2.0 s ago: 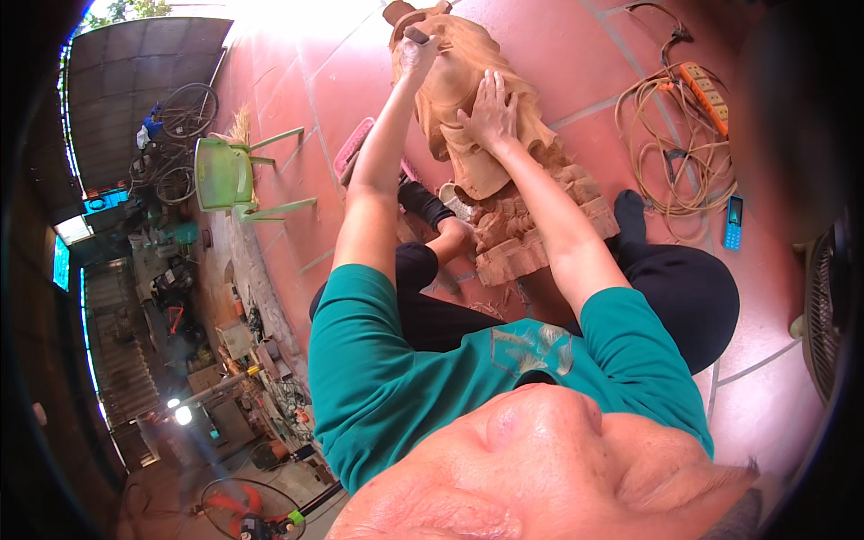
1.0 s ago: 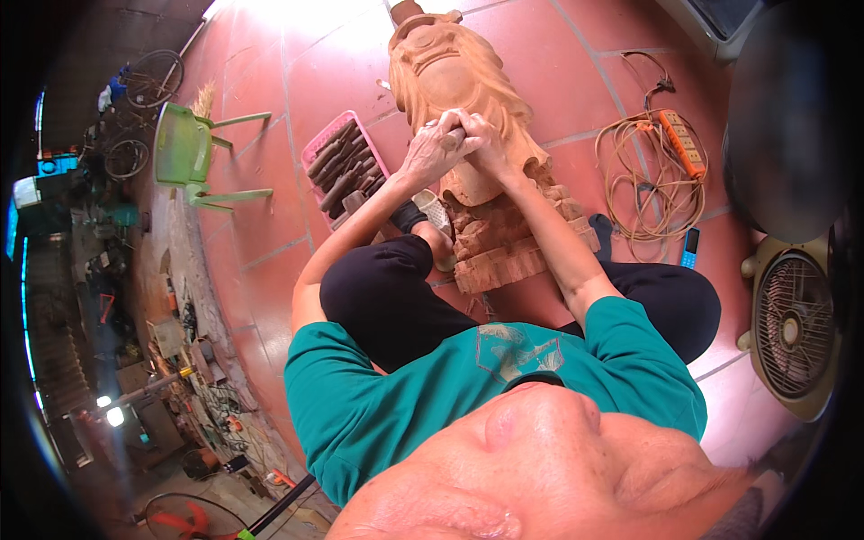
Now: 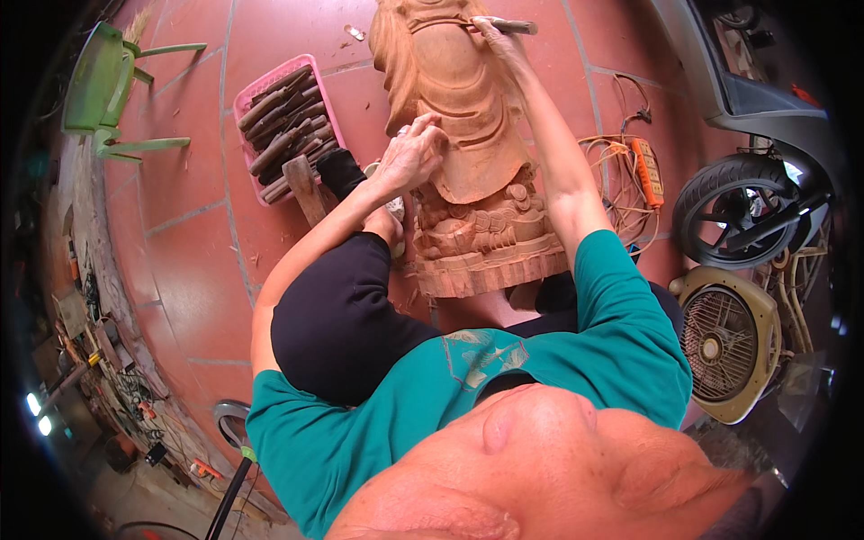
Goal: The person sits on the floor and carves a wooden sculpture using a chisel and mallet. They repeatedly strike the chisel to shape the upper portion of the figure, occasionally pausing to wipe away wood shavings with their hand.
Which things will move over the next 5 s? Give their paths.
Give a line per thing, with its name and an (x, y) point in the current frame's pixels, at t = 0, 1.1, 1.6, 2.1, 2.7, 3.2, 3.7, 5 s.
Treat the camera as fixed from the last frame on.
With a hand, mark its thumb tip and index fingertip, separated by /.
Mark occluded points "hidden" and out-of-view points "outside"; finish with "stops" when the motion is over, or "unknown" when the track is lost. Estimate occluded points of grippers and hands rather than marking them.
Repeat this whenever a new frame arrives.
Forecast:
wood-handled carving chisel: (501, 24) (510, 32) (522, 75) (521, 55) (516, 64) (515, 69) (515, 70) (525, 64)
right hand: (476, 19)/(471, 19) (483, 25)/(481, 24) (497, 67)/(492, 64) (495, 46)/(493, 42) (490, 54)/(487, 53) (489, 62)/(485, 61) (488, 64)/(484, 62) (497, 61)/(491, 58)

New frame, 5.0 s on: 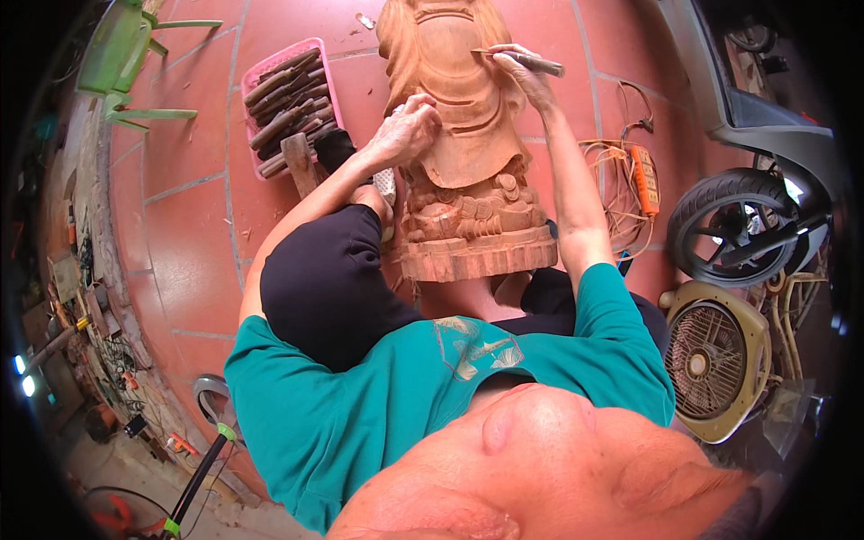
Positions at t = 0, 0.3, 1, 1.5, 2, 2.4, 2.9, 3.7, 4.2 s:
wood-handled carving chisel: (524, 61) (531, 64) (527, 64) (516, 69) (510, 69) (508, 68) (511, 67) (497, 65) (501, 64)
right hand: (496, 56)/(491, 53) (504, 59)/(498, 54) (499, 60)/(494, 57) (487, 66)/(482, 64) (481, 69)/(478, 65) (481, 64)/(479, 64) (482, 63)/(480, 63) (472, 59)/(470, 60) (476, 58)/(474, 57)

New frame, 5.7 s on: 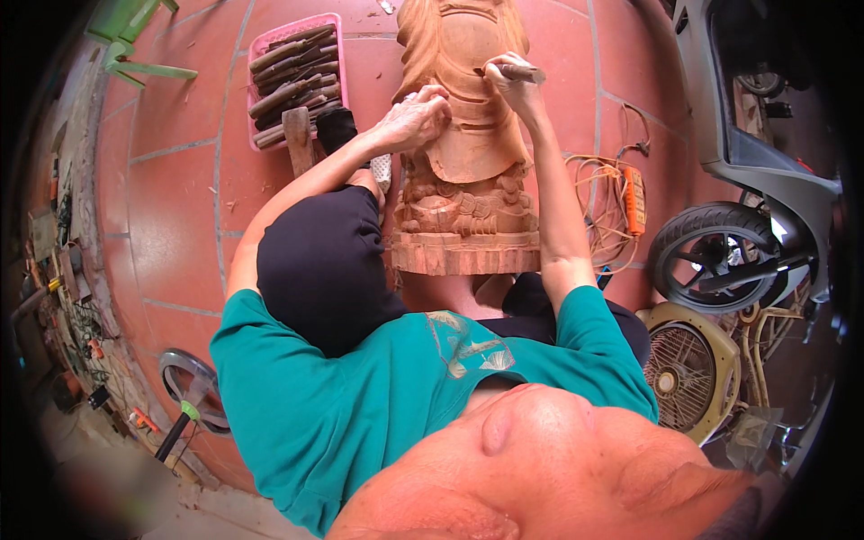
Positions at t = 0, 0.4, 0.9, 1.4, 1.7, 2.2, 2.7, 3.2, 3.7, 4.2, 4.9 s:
wood-handled carving chisel: (513, 73) (507, 71) (504, 69) (494, 70) (508, 56) (485, 59) (450, 83) (442, 63) (432, 47) (426, 46) (399, 29)
left hand: (434, 127)/(447, 113) (435, 123)/(448, 109) (435, 122)/(447, 108) (433, 124)/(447, 108) (436, 123)/(450, 107) (435, 125)/(449, 107) (470, 94)/(470, 73) (458, 66)/(462, 53) (451, 57)/(454, 48) (438, 55)/(440, 46) (423, 40)/(427, 32)
right hand: (489, 60)/(487, 63) (484, 62)/(482, 62) (486, 61)/(485, 66) (480, 65)/(477, 65) (486, 54)/(482, 57) (472, 54)/(473, 56) (456, 74)/(458, 64) (478, 79)/(494, 61) stops

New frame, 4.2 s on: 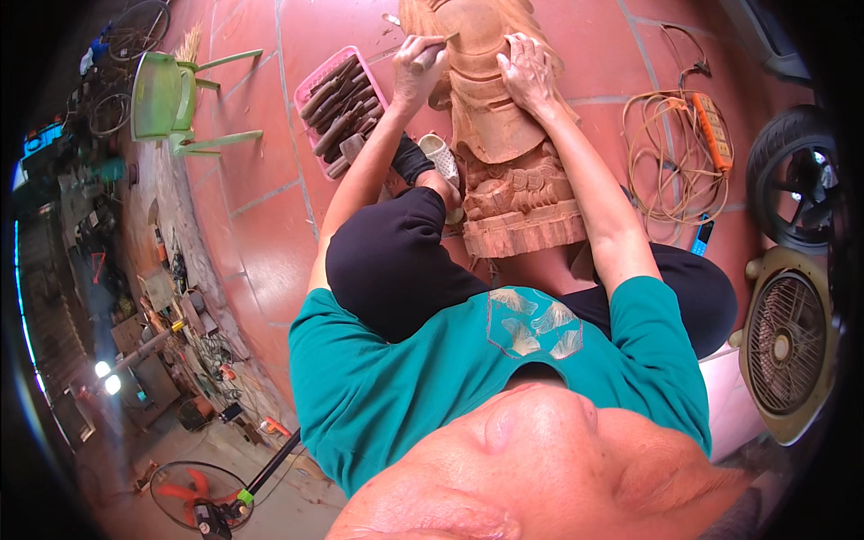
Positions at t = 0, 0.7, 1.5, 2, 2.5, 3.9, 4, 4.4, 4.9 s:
wood-handled carving chisel: (432, 49) (404, 43) outside hidden hidden hidden hidden hidden hidden
left hand: (446, 52)/(445, 43) (430, 43)/(430, 34) outside outside outside outside stops

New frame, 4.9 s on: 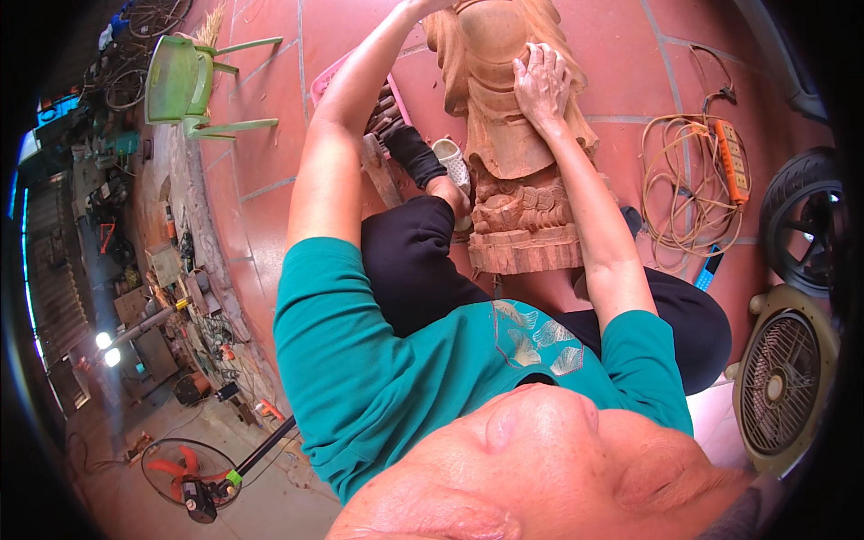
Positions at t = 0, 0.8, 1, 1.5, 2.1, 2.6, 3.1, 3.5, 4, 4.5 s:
wood-handled carving chisel: hidden hidden (470, 1) (458, 8) (454, 9) (452, 24) (436, 45) (441, 71) (446, 80) (445, 81)
left hand: outside outside (464, 1)/(456, 3) (459, 13)/(452, 14) (460, 20)/(451, 21) (465, 32)/(458, 27) (451, 47)/(447, 42) (451, 62)/(451, 55) (451, 74)/(455, 58) (450, 67)/(454, 58)

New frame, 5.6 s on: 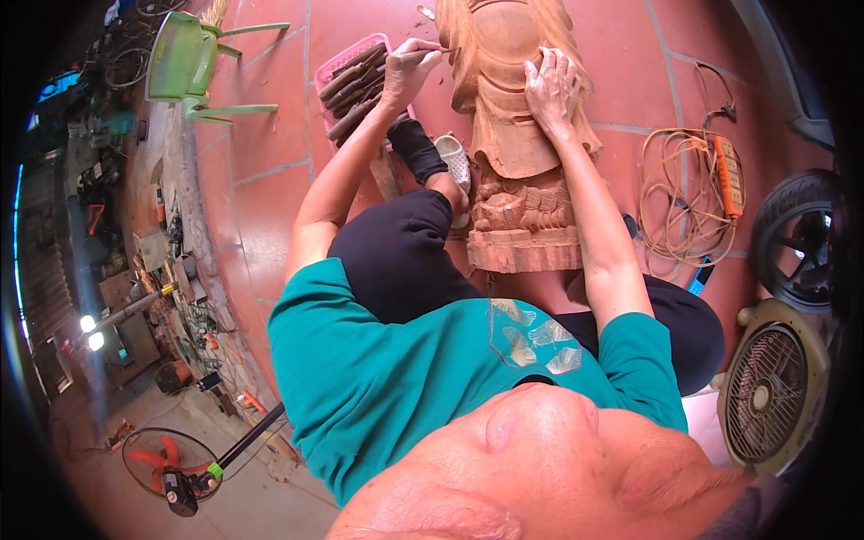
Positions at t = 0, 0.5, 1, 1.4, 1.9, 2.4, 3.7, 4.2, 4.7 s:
wood-handled carving chisel: (416, 55) (424, 7) (424, 10) (450, 12) (427, 15) (414, 23) (444, 33) (440, 30) (449, 30)
left hand: (437, 52)/(438, 52) outside (445, 10)/(446, 11) (463, 14)/(462, 11) (445, 15)/(443, 13) (433, 22)/(436, 18) (460, 37)/(458, 32) (458, 31)/(457, 26) (467, 31)/(466, 25)

